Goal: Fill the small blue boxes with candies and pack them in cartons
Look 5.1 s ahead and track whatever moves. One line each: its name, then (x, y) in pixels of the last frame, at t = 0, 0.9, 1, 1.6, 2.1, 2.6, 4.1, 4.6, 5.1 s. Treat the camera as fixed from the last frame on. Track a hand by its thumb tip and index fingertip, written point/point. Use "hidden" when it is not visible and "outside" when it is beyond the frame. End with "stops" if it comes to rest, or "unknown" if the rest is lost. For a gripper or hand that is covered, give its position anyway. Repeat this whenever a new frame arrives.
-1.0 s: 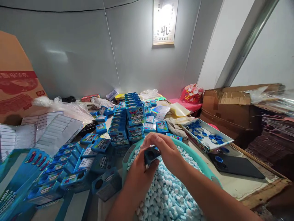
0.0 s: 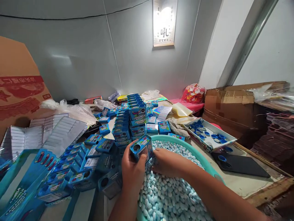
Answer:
small blue candy box: (142, 149) (156, 159) (156, 159) (157, 160) (156, 159) (157, 159) outside outside outside
handful of blue and white candies: hidden (158, 136) (158, 137) (156, 146) (155, 150) hidden hidden hidden hidden
left hand: (147, 150)/(138, 142) (162, 160)/(159, 148) (162, 161)/(160, 151) (162, 161)/(160, 158) (162, 162)/(160, 152) (162, 161)/(160, 149) outside outside (91, 195)/(94, 180)
right hand: (152, 169)/(153, 164) (158, 126)/(154, 131) (157, 127)/(154, 133) (155, 136)/(155, 142) (151, 141)/(151, 142) (152, 134)/(151, 146) (152, 174)/(150, 169) (159, 171)/(156, 174) (113, 175)/(109, 181)

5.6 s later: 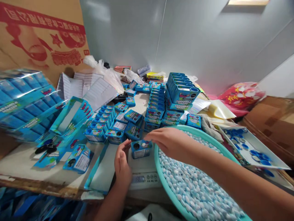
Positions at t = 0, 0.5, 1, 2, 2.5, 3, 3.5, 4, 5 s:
right hand: (157, 142)/(145, 142) (177, 163)/(173, 156) (178, 157)/(179, 162) (175, 173)/(165, 160) (186, 169)/(184, 175) (147, 142)/(142, 150) (144, 145)/(136, 150) (177, 145)/(163, 146) (186, 162)/(179, 159)

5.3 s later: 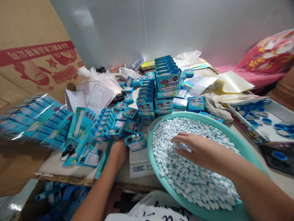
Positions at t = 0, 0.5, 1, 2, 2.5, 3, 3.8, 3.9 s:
left hand: (125, 145)/(128, 144) (121, 143)/(123, 143) (131, 138)/(134, 132) (116, 147)/(116, 140) (79, 176)/(79, 172) (77, 176)/(81, 172) (80, 173)/(85, 169) (80, 172)/(85, 169)
right hand: (176, 148)/(171, 144) (176, 151)/(171, 147) (176, 150)/(171, 145) (177, 156)/(172, 150) unknown

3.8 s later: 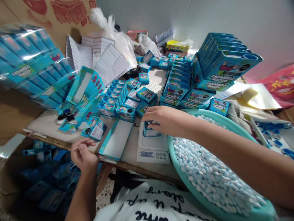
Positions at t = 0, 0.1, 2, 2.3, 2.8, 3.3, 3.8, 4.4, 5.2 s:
small blue candy box: (94, 129) (94, 129) (94, 129) (94, 129) (94, 129) (94, 129) (94, 129) (92, 129) (154, 128)
small blue candy box: (152, 129) (152, 129) (152, 129) (153, 129) (122, 125) (123, 121) (120, 120) (122, 117) (122, 117)
left hand: (83, 143)/(88, 140) (83, 143)/(88, 140) (86, 141)/(91, 140) (105, 143)/(106, 144) (105, 142)/(105, 150) (108, 141)/(105, 152) (109, 141)/(104, 152) (100, 132)/(87, 128) (153, 129)/(144, 114)
right hand: (149, 125)/(142, 125) (149, 125)/(141, 124) (197, 144)/(191, 139) (159, 131)/(150, 117) (124, 119)/(117, 125) (123, 128)/(120, 109) (125, 118)/(120, 112) (133, 122)/(129, 113) (194, 159)/(187, 140)

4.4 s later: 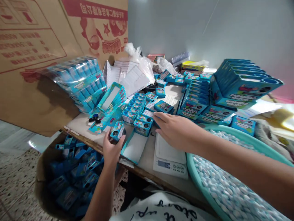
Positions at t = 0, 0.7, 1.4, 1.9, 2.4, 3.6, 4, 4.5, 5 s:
small blue candy box: (117, 131) (174, 137) stops
small blue candy box: (163, 120) (163, 120) (167, 108) (236, 130) (262, 133) (266, 154) stops
left hand: (123, 135)/(113, 130) (174, 137)/(164, 123) (165, 123)/(173, 117) (245, 146)/(240, 114) (280, 141)/(256, 118) (278, 164)/(266, 159) (278, 166)/(267, 160) (281, 168)/(278, 162) (293, 171)/(282, 160)
right hand: (157, 129)/(153, 121) (218, 175)/(209, 155) (218, 167)/(213, 144) (232, 182)/(225, 150) unknown

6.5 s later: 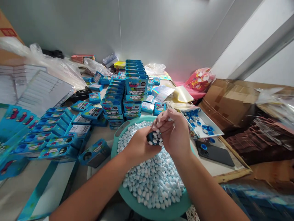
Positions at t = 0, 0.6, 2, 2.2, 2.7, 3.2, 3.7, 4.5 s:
small blue candy box: (153, 138) (153, 134) (148, 135) (149, 136) (151, 131) (151, 129) (152, 137) (152, 138)
handful of blue and white candies: (158, 131) (168, 123) hidden hidden hidden hidden hidden hidden
handful of blue and white candies: hidden hidden hidden hidden hidden (156, 153) (164, 121) (155, 122)
left hand: (159, 146)/(159, 140) (162, 139)/(160, 130) (158, 139)/(160, 126) (159, 139)/(161, 127) (157, 135)/(153, 122) (156, 132)/(153, 119) (162, 142)/(164, 131) (158, 142)/(162, 133)
right hand: (167, 109)/(165, 121) (172, 110)/(156, 115) (154, 131)/(148, 135) (153, 133)/(150, 139) (163, 145)/(162, 139) (153, 154)/(152, 152) (169, 109)/(163, 115) (160, 113)/(158, 117)

